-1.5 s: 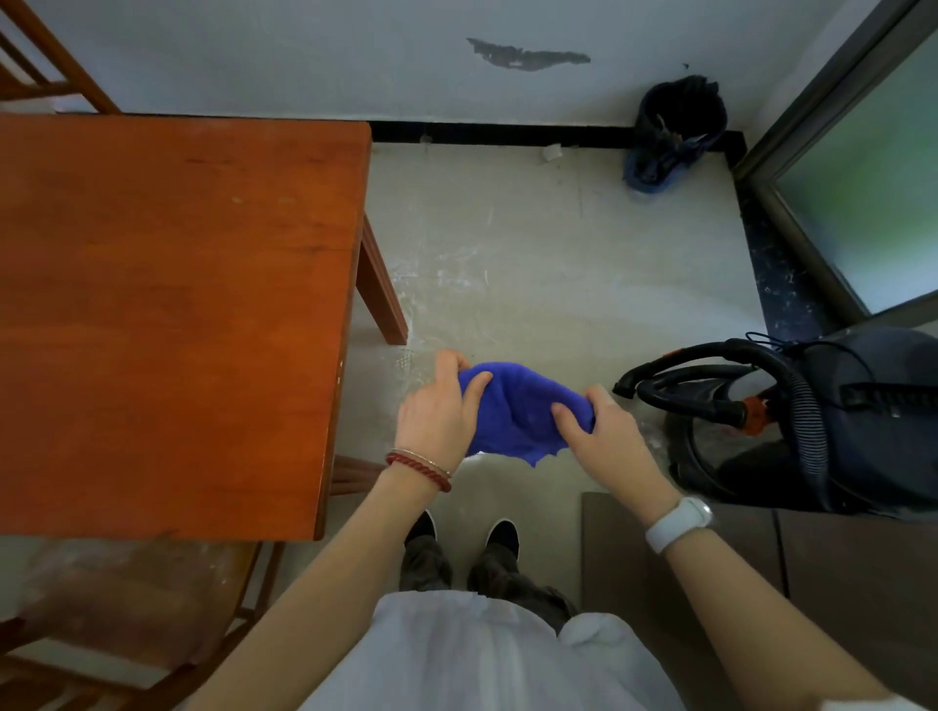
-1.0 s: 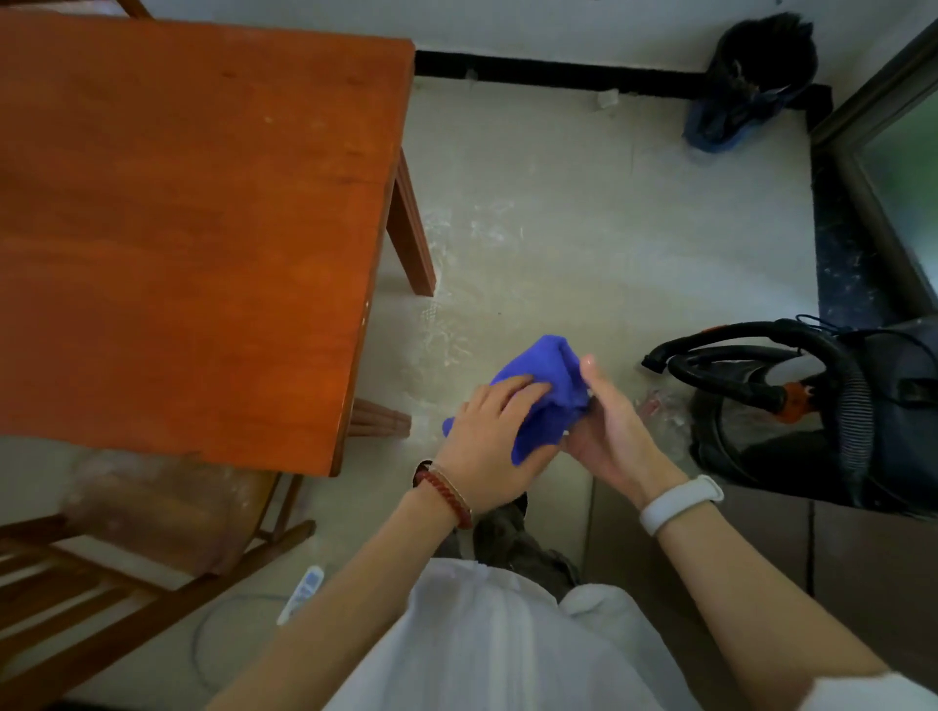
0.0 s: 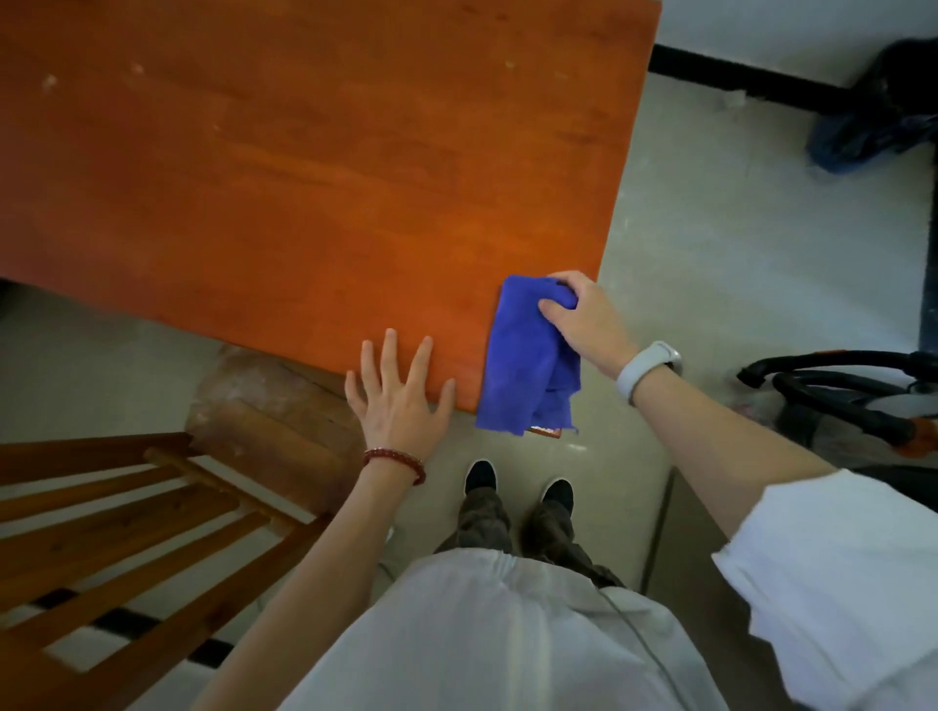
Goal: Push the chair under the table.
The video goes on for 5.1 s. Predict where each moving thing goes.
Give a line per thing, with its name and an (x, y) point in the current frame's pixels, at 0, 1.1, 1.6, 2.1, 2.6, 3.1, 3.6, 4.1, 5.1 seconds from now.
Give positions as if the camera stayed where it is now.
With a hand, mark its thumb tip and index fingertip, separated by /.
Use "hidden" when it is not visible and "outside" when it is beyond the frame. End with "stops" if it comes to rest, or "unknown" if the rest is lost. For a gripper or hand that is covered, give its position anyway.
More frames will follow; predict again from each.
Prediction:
blue cloth: (528, 355) (538, 336) stops
wooden slat-back chair: (220, 476) (220, 476) (220, 476) (220, 476) (241, 440) (295, 386) (275, 348) (276, 363) (276, 363)
left hand: (451, 379)/(425, 335) outside/(291, 680) outside/(78, 686) outside outside (69, 492)/(67, 437) (46, 427)/(46, 370) (261, 634)/(264, 571) (789, 411)/(782, 355)
right hand: (540, 301)/(536, 282) (429, 671)/(416, 629) outside/(195, 683) outside outside (153, 546)/(133, 500) (123, 479)/(102, 423) (346, 671)/(371, 623) (857, 482)/(852, 445)

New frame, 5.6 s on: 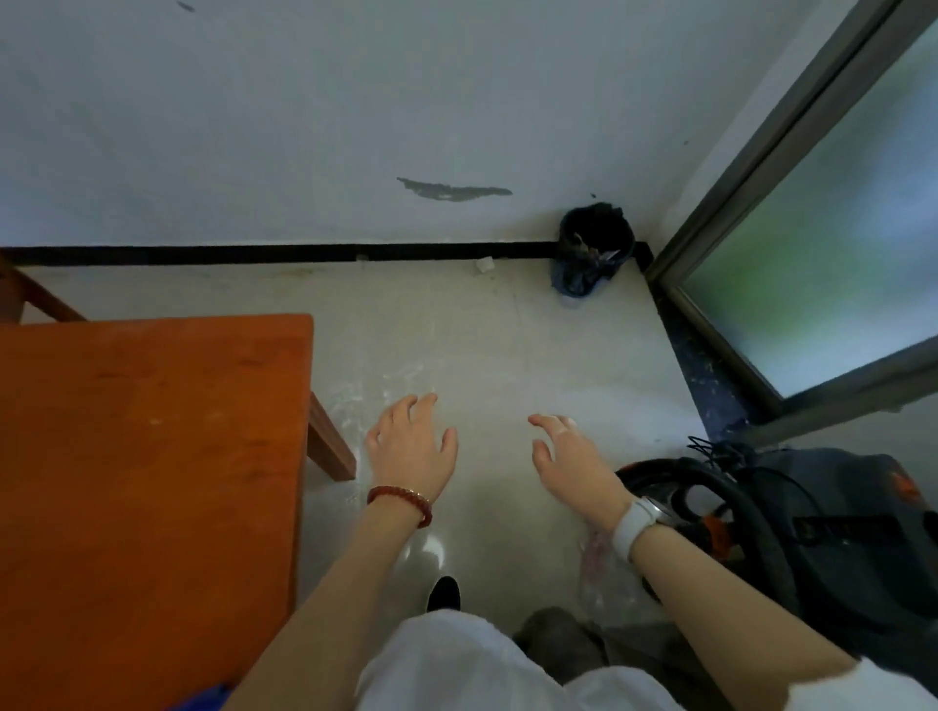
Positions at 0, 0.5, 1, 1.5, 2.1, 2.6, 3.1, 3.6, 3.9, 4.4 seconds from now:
wooden slat-back chair: (23, 293) (23, 293) (23, 293) (23, 293) (23, 293) outside outside outside outside outside
left hand: (449, 423)/(431, 389) (461, 247)/(439, 234) (355, 183)/(328, 178) (146, 146)/(113, 151) outside outside outside outside outside outside
right hand: (535, 439)/(527, 415) (514, 245)/(503, 238) (402, 161)/(388, 161) (192, 125)/(176, 129) (2, 91)/outside outside outside outside outside outside

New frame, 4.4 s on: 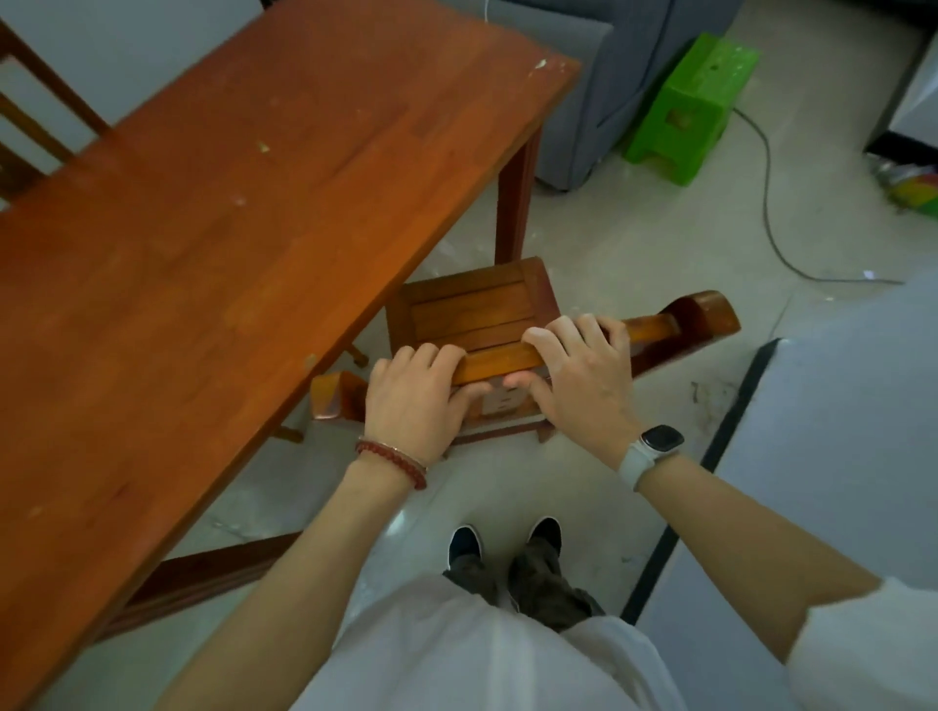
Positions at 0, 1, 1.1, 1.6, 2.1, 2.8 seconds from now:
wooden slat-back chair: (491, 359) (394, 427) (387, 426) (377, 441) (368, 429) (353, 433)
left hand: (489, 378)/(459, 358) (378, 528)/(343, 533) (360, 524)/(330, 528) (275, 535)/(251, 536) (248, 503)/(221, 508) (230, 498)/(194, 499)
right hand: (503, 364)/(534, 337) (374, 499)/(383, 443) (362, 494)/(374, 440) (349, 456)/(342, 411) (314, 427)/(309, 383) (298, 432)/(291, 388)

